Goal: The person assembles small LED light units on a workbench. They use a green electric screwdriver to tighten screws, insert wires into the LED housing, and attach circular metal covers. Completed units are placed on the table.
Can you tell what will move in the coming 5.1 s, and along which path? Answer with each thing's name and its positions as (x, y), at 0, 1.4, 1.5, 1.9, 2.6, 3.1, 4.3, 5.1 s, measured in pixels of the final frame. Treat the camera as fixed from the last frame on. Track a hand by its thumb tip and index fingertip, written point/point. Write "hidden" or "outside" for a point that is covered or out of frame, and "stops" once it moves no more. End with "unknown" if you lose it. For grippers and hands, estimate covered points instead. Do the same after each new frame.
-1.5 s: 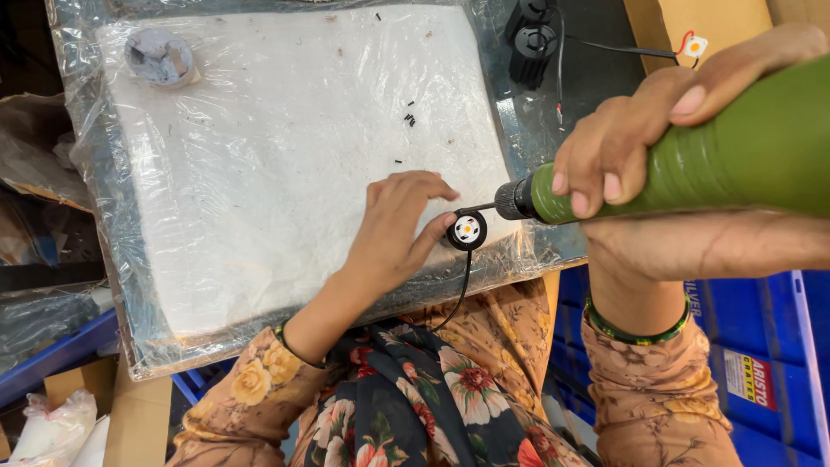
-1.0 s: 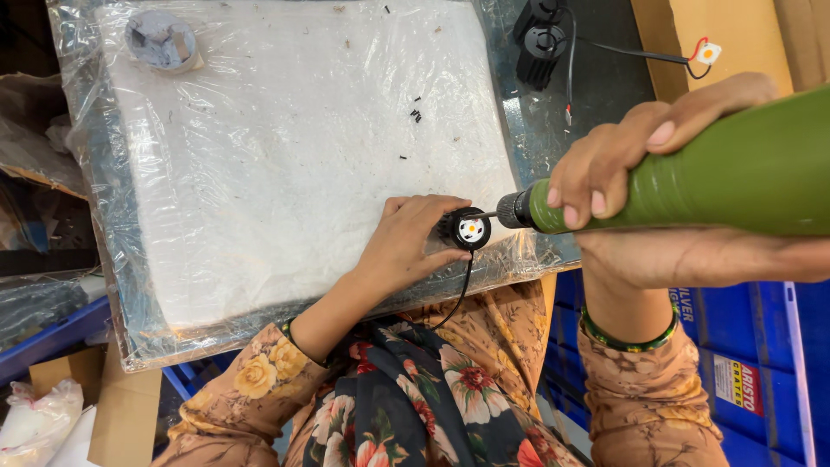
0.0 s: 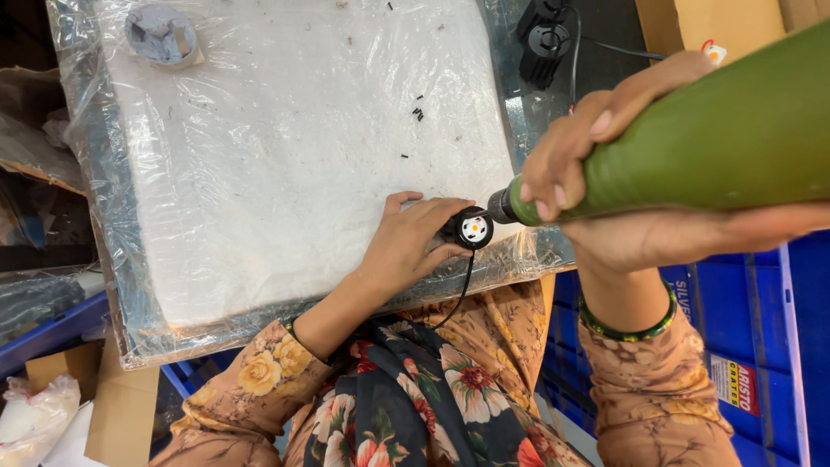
green electric screwdriver: (674, 153) (769, 183) (760, 184) (755, 191) (746, 196) (742, 194) (643, 186) (660, 190)
black LED unit with white cover: (471, 228) (480, 224) (481, 226) (481, 227) (480, 228) (476, 224) (438, 198) (441, 198)
left hand: (468, 256)/(469, 202) (454, 213)/(464, 186) (468, 230)/(475, 204) (472, 236)/(480, 201) (474, 235)/(484, 199) (474, 263)/(486, 194) (441, 225)/(434, 176) (446, 223)/(440, 176)
right hand: outside/(621, 142) outside/(727, 168) outside/(724, 166) outside/(737, 168) outside/(737, 158) outside/(727, 170) outside/(647, 150) outside/(624, 165)

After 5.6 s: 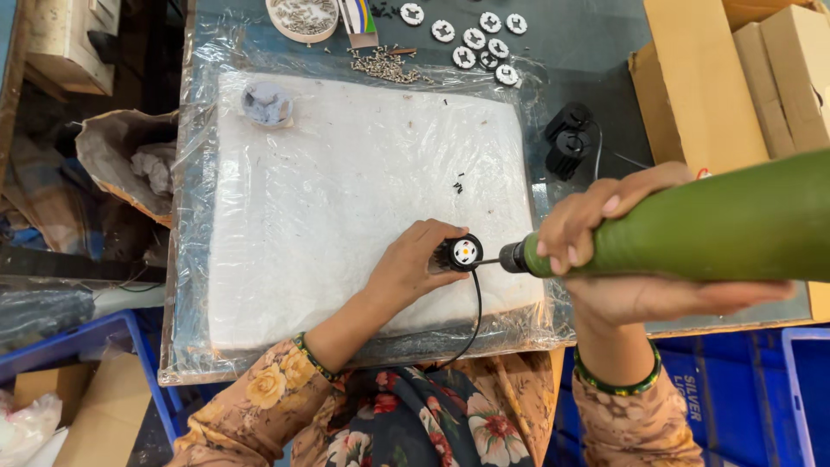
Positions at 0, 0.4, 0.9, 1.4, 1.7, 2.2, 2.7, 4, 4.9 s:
green electric screwdriver: (674, 233) (671, 204) (651, 193) (653, 207) (646, 209) (626, 216) (645, 210) (593, 167) (603, 180)
right hand: (814, 306)/(620, 229) outside/(636, 202) (808, 266)/(626, 190) (811, 282)/(645, 195) (800, 284)/(644, 195) (784, 307)/(634, 199) (802, 282)/(630, 191) (733, 205)/(567, 150) (509, 177)/(548, 162)

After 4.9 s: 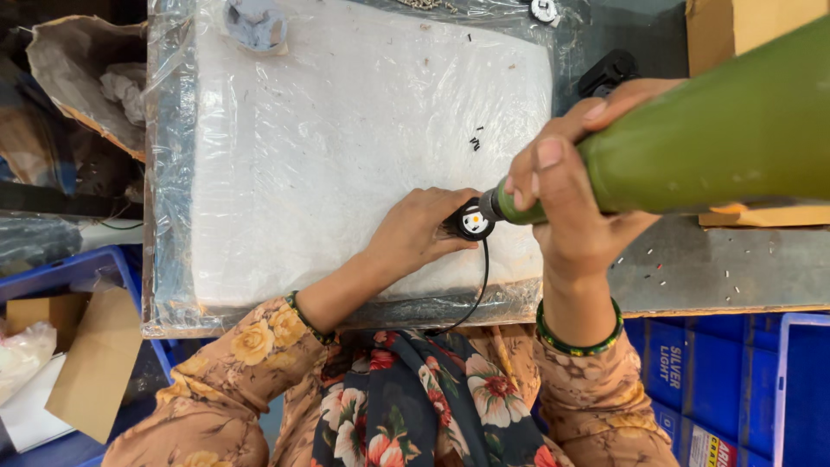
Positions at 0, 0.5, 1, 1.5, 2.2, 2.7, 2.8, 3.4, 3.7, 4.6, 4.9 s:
green electric screwdriver: (668, 149) (758, 114) (718, 82) (664, 48) outside stops
black LED unit with white cover: (471, 221) (474, 222) (477, 230) (481, 231) (492, 217) (494, 227) (495, 231) (492, 233) (483, 225) (526, 221) (494, 230)
left hand: (475, 249)/(479, 197) (476, 249)/(483, 200) (475, 252)/(490, 203) (478, 257)/(488, 206) (499, 245)/(502, 189) (506, 261)/(509, 202) (504, 264)/(508, 206) (506, 266)/(508, 211) (496, 258)/(500, 206) (491, 264)/(495, 197) (480, 262)/(480, 201)
right hand: (552, 136)/(603, 121) (756, 62)/outside (711, 61)/(720, 43) (654, 76)/(657, 38) (547, 199)/(537, 187) (485, 254)/(522, 208) (487, 254)/(518, 211) (485, 254)/(516, 218) (480, 247)/(511, 213) (503, 236)/(513, 214) (485, 251)/(474, 239)

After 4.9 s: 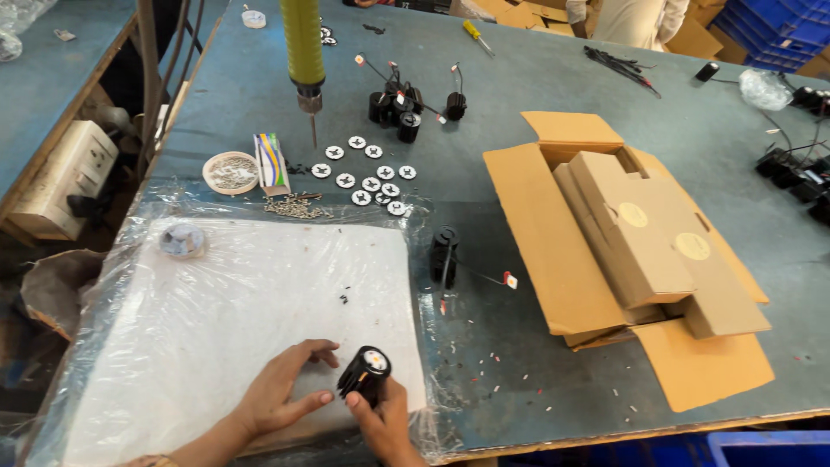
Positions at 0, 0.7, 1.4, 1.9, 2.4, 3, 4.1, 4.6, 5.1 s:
black LED unit with white cover: (366, 372) (410, 356) (389, 357) (387, 352) (378, 346) (372, 334) (373, 339) (370, 331) (376, 308)
left hand: (332, 396)/(333, 344) (332, 388)/(333, 354) (329, 380)/(335, 359) (382, 380)/(383, 323) (378, 369)/(373, 318) (377, 364)/(370, 318) (376, 370)/(369, 316) (375, 361)/(364, 309) (366, 364)/(341, 287)
right hand: (352, 392)/(354, 386) (383, 372)/(402, 346) (365, 359)/(403, 329) (366, 359)/(395, 329) (407, 368)/(411, 353) (402, 361)/(411, 344) (381, 360)/(389, 316) (374, 350)/(385, 308) (369, 320)/(390, 288)

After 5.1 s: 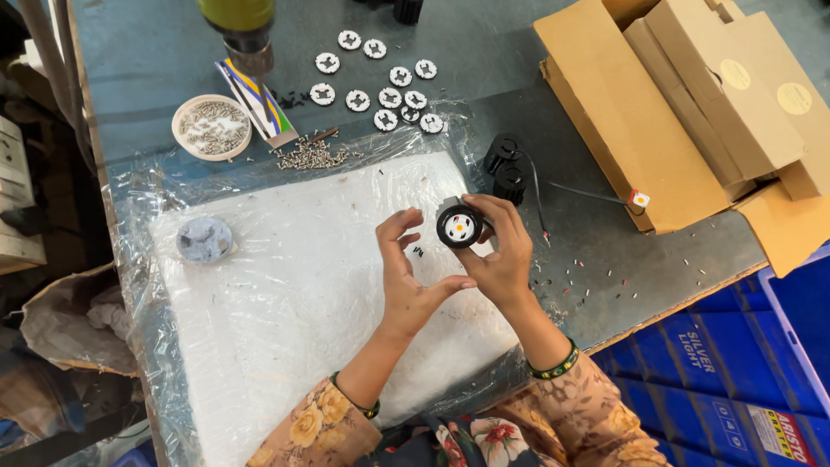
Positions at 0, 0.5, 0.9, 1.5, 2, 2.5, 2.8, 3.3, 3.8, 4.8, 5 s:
black LED unit with white cover: (459, 224) (475, 157) (503, 107) outside outside (454, 16) (461, 27) stops
black finned housing with loose wired LED: (502, 154) (502, 154) (502, 154) (502, 154) (502, 154) (502, 154) (502, 154) (489, 156) (598, 62) (425, 313) (431, 307)
left hand: (473, 285)/(411, 213) (461, 265)/(408, 209) (461, 253)/(420, 204) (486, 239)/(475, 230) (493, 228)/(479, 221) (491, 230)/(478, 220) (492, 235)/(480, 224) (490, 242)/(481, 234) (497, 249)/(487, 237) (387, 370)/(390, 341) (399, 356)/(405, 336)
right hand: (450, 238)/(469, 199) (449, 171)/(482, 127) (484, 128)/(511, 68) outside (463, 10)/outside (464, 38)/outside (469, 103)/(476, 71) (472, 157)/(494, 133) (636, 58)/(599, 46) (446, 327)/(428, 290) (432, 340)/(423, 290)

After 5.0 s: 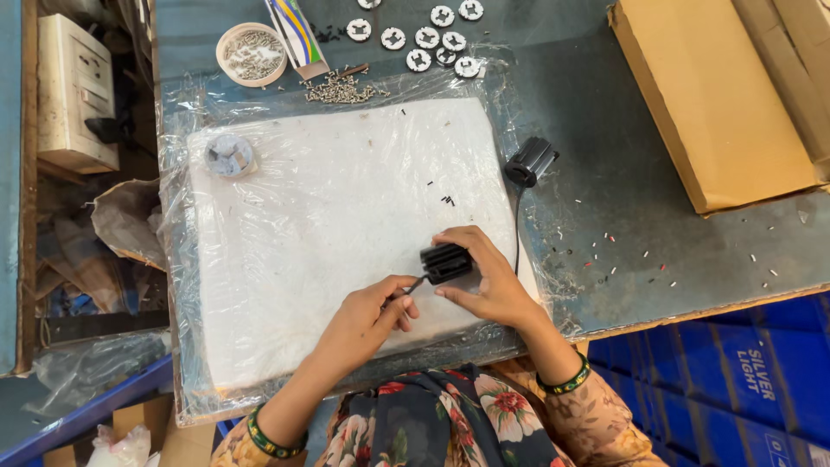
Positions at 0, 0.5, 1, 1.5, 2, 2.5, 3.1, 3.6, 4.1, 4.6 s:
black finned housing with loose wired LED: (446, 261) (452, 253) (463, 267) (462, 277) (450, 272) (446, 259) (450, 264) (462, 265) stops
left hand: (407, 299)/(418, 284) (386, 248)/(407, 222) (474, 247)/(475, 235) (474, 269)/(479, 246) (461, 285)/(459, 260) (464, 249)/(454, 238) (465, 269)/(475, 256) (471, 254)/(452, 246) (462, 259)/(465, 244) (464, 249)/(470, 237)
right hand: (442, 292)/(439, 241) (437, 275)/(451, 235) (445, 281)/(457, 241) (442, 295)/(459, 248) (438, 293)/(455, 248) (431, 274)/(461, 235) (434, 277)/(467, 240) (438, 273)/(468, 239) (448, 286)/(470, 237) (460, 272)/(470, 267)

